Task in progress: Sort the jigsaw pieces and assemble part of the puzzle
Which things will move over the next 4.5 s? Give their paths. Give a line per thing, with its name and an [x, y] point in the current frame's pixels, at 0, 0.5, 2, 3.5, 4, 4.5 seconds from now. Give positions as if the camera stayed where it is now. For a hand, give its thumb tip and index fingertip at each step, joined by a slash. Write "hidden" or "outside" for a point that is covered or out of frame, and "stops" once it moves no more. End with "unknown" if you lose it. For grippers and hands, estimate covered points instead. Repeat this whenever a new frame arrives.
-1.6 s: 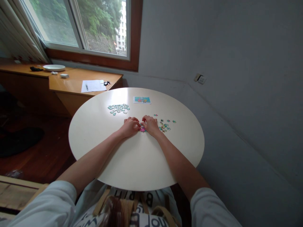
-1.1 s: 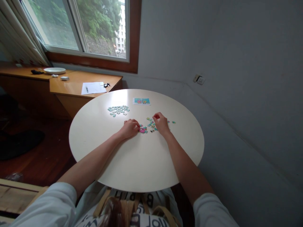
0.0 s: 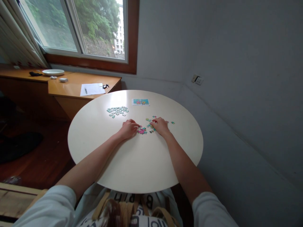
small teal jigsaw piece: hidden hidden [152, 123] [145, 123] stops
right hand: [151, 123]/[152, 122] [151, 123]/[152, 122] [150, 124]/[152, 122] [145, 122]/[144, 121] [144, 123]/[142, 123] [145, 123]/[143, 119]

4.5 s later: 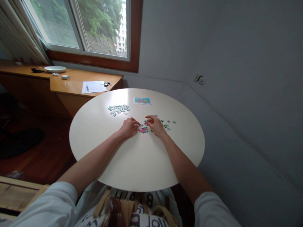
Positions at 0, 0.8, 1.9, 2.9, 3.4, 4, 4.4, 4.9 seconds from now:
right hand: [147, 122]/[144, 118] [145, 124]/[143, 122] [144, 124]/[142, 123] stops

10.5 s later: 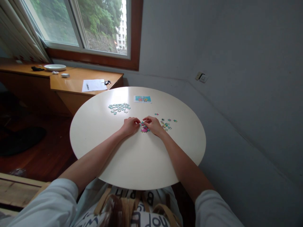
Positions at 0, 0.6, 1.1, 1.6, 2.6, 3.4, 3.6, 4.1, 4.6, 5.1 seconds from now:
left hand: [138, 124]/[140, 124] [138, 124]/[140, 123] [139, 125]/[140, 124] [138, 125]/[140, 124] [146, 133]/[147, 127] [139, 125]/[142, 121] [137, 123]/[140, 120] [136, 123]/[140, 122] [137, 123]/[140, 122] [139, 124]/[142, 122]
right hand: [144, 123]/[142, 122] [144, 123]/[142, 123] [144, 123]/[143, 123] [144, 125]/[143, 123] [153, 119]/[149, 120] [149, 122]/[150, 121] [150, 123]/[150, 121] [151, 122]/[152, 124] [150, 123]/[151, 123] [149, 123]/[149, 122]

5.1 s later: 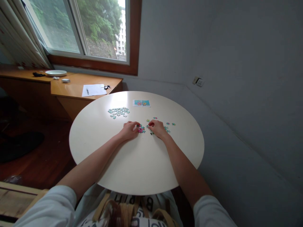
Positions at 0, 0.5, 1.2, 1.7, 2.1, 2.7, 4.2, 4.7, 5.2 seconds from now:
right hand: [148, 127]/[148, 126] [149, 124]/[147, 124] [146, 126]/[143, 123] [144, 127]/[142, 125] [144, 127]/[142, 125] [146, 126]/[144, 124] [145, 127]/[143, 126] stops

